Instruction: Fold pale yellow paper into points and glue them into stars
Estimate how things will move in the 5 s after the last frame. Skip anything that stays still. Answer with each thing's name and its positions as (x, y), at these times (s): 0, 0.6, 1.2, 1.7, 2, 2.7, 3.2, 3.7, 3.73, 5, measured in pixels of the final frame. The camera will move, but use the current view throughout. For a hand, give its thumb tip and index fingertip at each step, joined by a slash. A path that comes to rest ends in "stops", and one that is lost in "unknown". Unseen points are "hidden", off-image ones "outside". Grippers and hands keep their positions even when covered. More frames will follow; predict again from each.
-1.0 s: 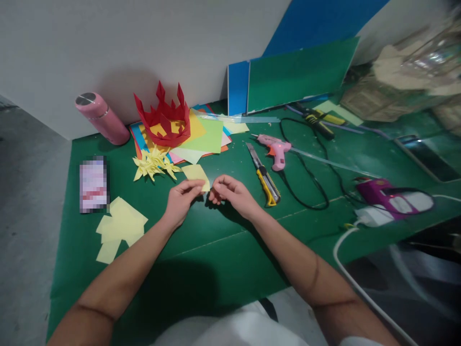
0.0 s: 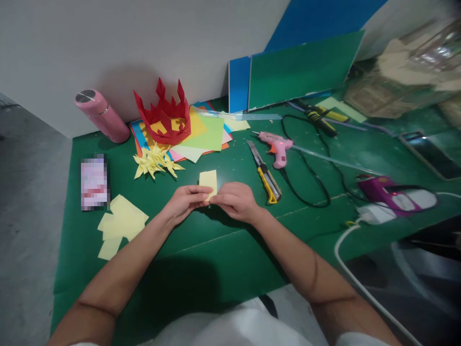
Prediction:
left hand: (211, 198)/(209, 190) (211, 194)/(210, 187) (212, 191)/(212, 186) (208, 189)/(210, 182) (208, 188)/(197, 170) (204, 186)/(204, 186) (196, 180)/(197, 177) (202, 184)/(204, 181) (203, 184)/(205, 181) (208, 189)/(211, 185)
right hand: (214, 200)/(208, 203) (236, 179)/(230, 184) (211, 191)/(219, 199) (214, 186)/(224, 198) (210, 190)/(219, 198) (218, 183)/(220, 164) (213, 195)/(206, 185) (209, 198)/(202, 198) (208, 198)/(203, 198) (211, 189)/(221, 192)

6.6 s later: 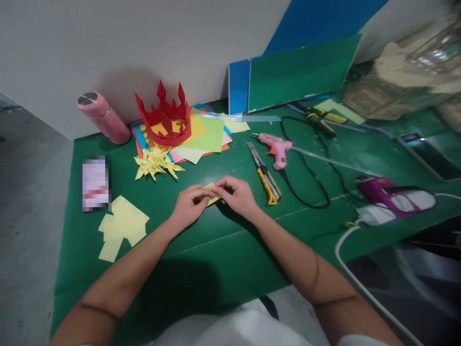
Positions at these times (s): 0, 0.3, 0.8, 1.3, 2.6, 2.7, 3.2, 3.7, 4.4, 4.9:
pale yellow paper square: (212, 193) (206, 186) (208, 188) (206, 192) (203, 187) stops
left hand: (208, 196)/(215, 198) (206, 190)/(211, 188) (209, 192)/(214, 187) (210, 192)/(212, 183) (209, 190)/(200, 179) (211, 192)/(200, 184) (208, 189)/(195, 198) (206, 191)/(205, 187) (204, 191)/(198, 180) (203, 188)/(191, 178)
right hand: (212, 188)/(216, 192) (216, 183)/(214, 185) (215, 186)/(219, 199) (213, 187)/(217, 200) (210, 193)/(216, 190) (207, 198)/(218, 192) (218, 186)/(216, 186) (213, 190)/(212, 180) (218, 186)/(211, 179) (220, 187)/(211, 182)

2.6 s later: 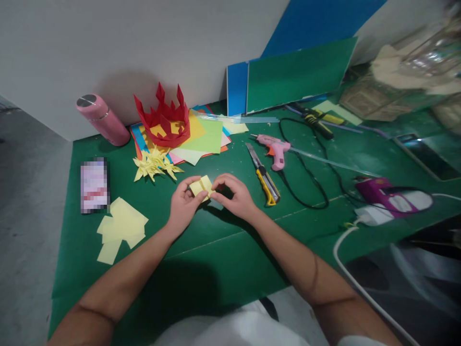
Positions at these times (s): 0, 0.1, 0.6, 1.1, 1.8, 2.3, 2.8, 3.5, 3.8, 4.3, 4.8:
pale yellow paper square: (202, 188) (205, 191) (206, 192) (205, 190) (202, 191) (204, 189) (207, 195) stops
left hand: (208, 191)/(199, 180) (210, 193)/(199, 185) (207, 191)/(194, 199) (205, 192)/(204, 189) (203, 192)/(197, 181) (202, 189)/(190, 179) (206, 190)/(199, 182) (209, 191)/(205, 184) stops
right hand: (209, 194)/(215, 191) (206, 200)/(217, 193) (217, 187)/(215, 187) (212, 191)/(211, 182) (217, 187)/(210, 180) (219, 189)/(210, 183) (212, 190)/(211, 189) stops

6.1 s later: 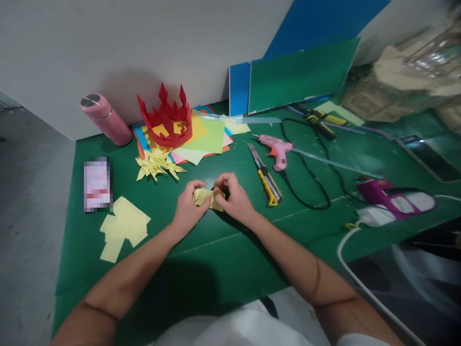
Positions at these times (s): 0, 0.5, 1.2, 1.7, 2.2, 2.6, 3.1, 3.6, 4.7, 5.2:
pale yellow paper square: (207, 198) (198, 188) (200, 186) (199, 186) (199, 186) (199, 186) (200, 187) (201, 188) stops
left hand: (208, 197)/(203, 186) (197, 185)/(188, 180) (203, 186)/(191, 180) (203, 185)/(192, 180) (205, 187)/(192, 179) (205, 188)/(192, 179) (205, 186)/(191, 179) (206, 190)/(193, 180) (206, 190)/(195, 180) (210, 191)/(203, 182)
right hand: (217, 194)/(217, 183) (210, 194)/(211, 181) (214, 193)/(209, 192) (213, 194)/(207, 196) (213, 193)/(208, 195) (212, 193)/(208, 195) (212, 193)/(209, 195) (212, 191)/(211, 194) (211, 189)/(212, 195) (211, 189)/(216, 196)

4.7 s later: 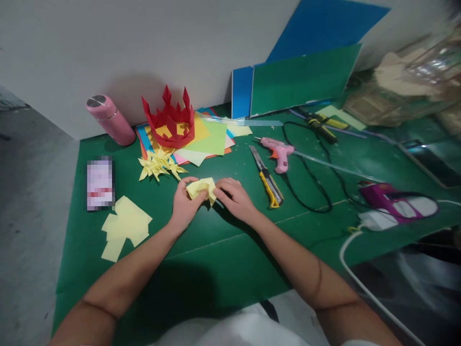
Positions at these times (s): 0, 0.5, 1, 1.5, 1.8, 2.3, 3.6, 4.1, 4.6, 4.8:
pale yellow paper square: (202, 190) (204, 191) (206, 199) (211, 196) (211, 197) (212, 200) (215, 198) (213, 202) stops
left hand: (208, 191)/(197, 181) (212, 192)/(205, 183) (207, 187)/(204, 187) (205, 184)/(202, 187) (204, 185)/(200, 191) (207, 185)/(205, 189) (211, 191)/(206, 187) (210, 189)/(208, 190) (213, 192)/(210, 194) (215, 193)/(212, 197)
right hand: (213, 190)/(214, 196) (212, 190)/(217, 197) (215, 192)/(220, 199) (219, 185)/(223, 193) (217, 186)/(224, 193) (218, 187)/(221, 193) (216, 190)/(218, 189) (216, 190)/(215, 190) (216, 191)/(217, 191) (214, 192)/(217, 193)

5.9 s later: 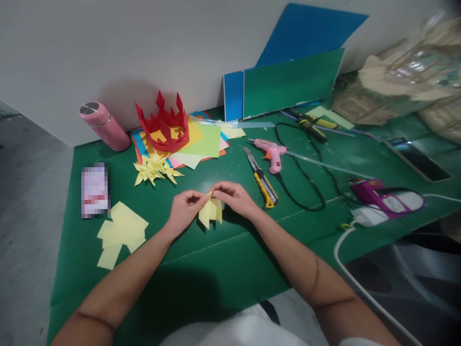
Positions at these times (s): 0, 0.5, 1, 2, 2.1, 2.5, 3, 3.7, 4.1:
pale yellow paper square: (210, 210) (214, 212) (214, 206) (208, 198) (208, 197) (208, 200) (214, 199) (212, 208) (209, 206)
left hand: (211, 196)/(207, 199) (211, 200)/(208, 204) (211, 196)/(205, 198) (205, 191)/(202, 191) (204, 191)/(203, 191) (201, 192)/(203, 192) (206, 195)/(208, 188) (212, 204)/(208, 194) (211, 201)/(205, 191)

